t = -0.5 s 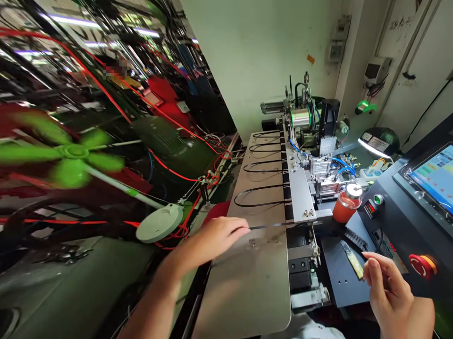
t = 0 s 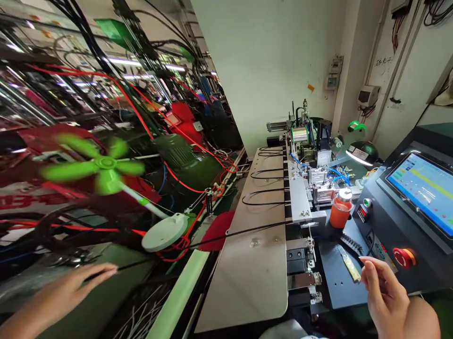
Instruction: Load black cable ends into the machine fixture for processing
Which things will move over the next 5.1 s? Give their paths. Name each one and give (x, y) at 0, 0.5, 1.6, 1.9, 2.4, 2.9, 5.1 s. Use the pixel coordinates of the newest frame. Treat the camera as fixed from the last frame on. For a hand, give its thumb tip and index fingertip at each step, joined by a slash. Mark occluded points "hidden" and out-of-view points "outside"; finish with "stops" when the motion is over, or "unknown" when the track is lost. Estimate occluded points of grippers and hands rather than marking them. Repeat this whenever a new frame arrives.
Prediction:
black cable: (246, 223) (230, 221) (245, 244) (238, 240) (235, 241) (235, 242) (238, 219)
right hand: (364, 266)/(360, 262) (348, 252)/(343, 251) (321, 246)/(319, 254) (330, 245)/(329, 253) (329, 244)/(328, 254) (315, 234)/(319, 247) unknown

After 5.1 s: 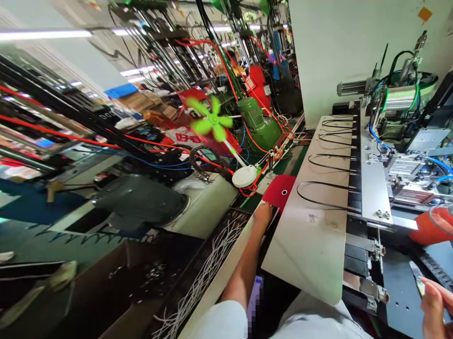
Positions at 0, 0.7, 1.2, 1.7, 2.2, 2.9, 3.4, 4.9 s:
black cable: hidden hidden (300, 217) (300, 220) (291, 217) (289, 217) (290, 216) (294, 207)
left hand: (275, 205)/(271, 204) (266, 197)/(268, 196) (395, 260)/(392, 267) (401, 261)/(392, 269) (377, 237)/(374, 247) (376, 237)/(373, 248) (376, 237)/(373, 247) (365, 239)/(364, 241)

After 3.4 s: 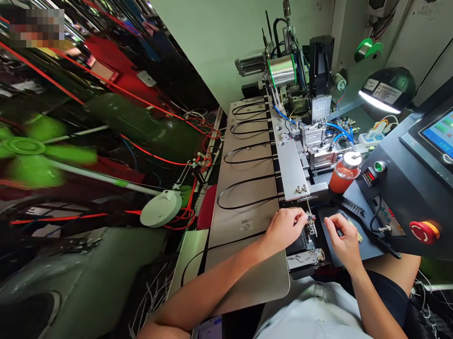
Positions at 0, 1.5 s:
black cable: (204, 250) (209, 235)
left hand: (305, 215)/(306, 225) (298, 222)/(299, 222)
right hand: (326, 220)/(326, 230) (321, 221)/(312, 218)

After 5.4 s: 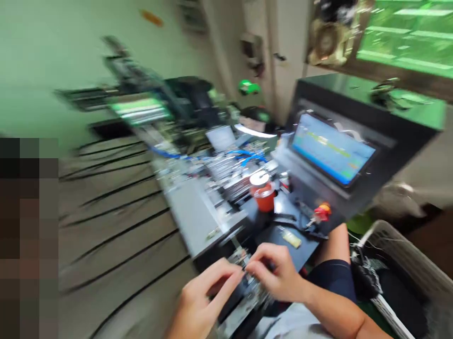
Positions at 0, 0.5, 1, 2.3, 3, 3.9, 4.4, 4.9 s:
black cable: (127, 300) outside outside outside outside outside outside outside
left hand: (245, 272)/(243, 282) (222, 274)/(226, 287) (225, 270)/(234, 280) (224, 277)/(237, 265) (221, 283)/(227, 277) (220, 285)/(226, 285) outside outside
right hand: (248, 269)/(250, 277) (256, 262)/(257, 272) (257, 259)/(260, 269) (239, 254)/(247, 265) (250, 254)/(245, 260) (262, 257)/(252, 256) unknown

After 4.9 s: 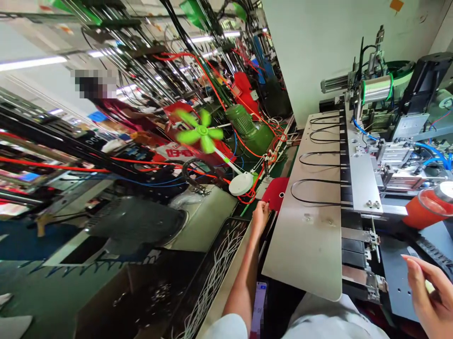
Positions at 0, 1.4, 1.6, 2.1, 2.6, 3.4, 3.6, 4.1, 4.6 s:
black cable: hidden (295, 226) (293, 228) (286, 229) (285, 229) (286, 228) (284, 228) (283, 221) (284, 222)
left hand: (274, 199)/(272, 199) (387, 243)/(385, 250) (390, 242)/(388, 250) (369, 229)/(366, 241) (369, 230)/(365, 240) (370, 236)/(376, 237) (366, 235)/(373, 237) (359, 232)/(357, 233) (359, 230)/(357, 234)
right hand: (411, 267)/(407, 260) (398, 250)/(396, 258) (394, 248)/(390, 256) (406, 246)/(402, 255) (400, 242)/(395, 252) (383, 230)/(383, 244) (390, 234)/(385, 244) (400, 247)/(389, 234) (393, 246)/(381, 241)

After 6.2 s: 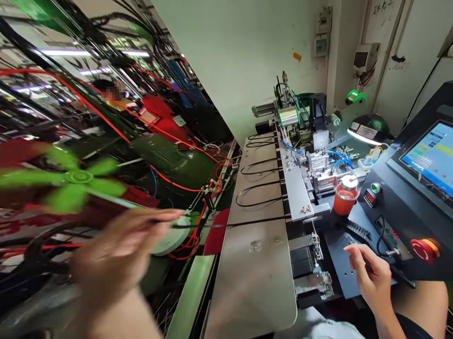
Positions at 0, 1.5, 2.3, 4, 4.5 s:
black cable: (226, 225) (235, 246) (235, 245) (229, 242) (237, 219)
left hand: (169, 218)/(179, 213) (311, 234)/(312, 247) (313, 234)/(313, 246) (306, 245)/(305, 249) (215, 242)/(212, 244)
right hand: (353, 252)/(346, 255) (339, 241)/(341, 254) (321, 231)/(325, 244) (348, 248)/(346, 240) unknown

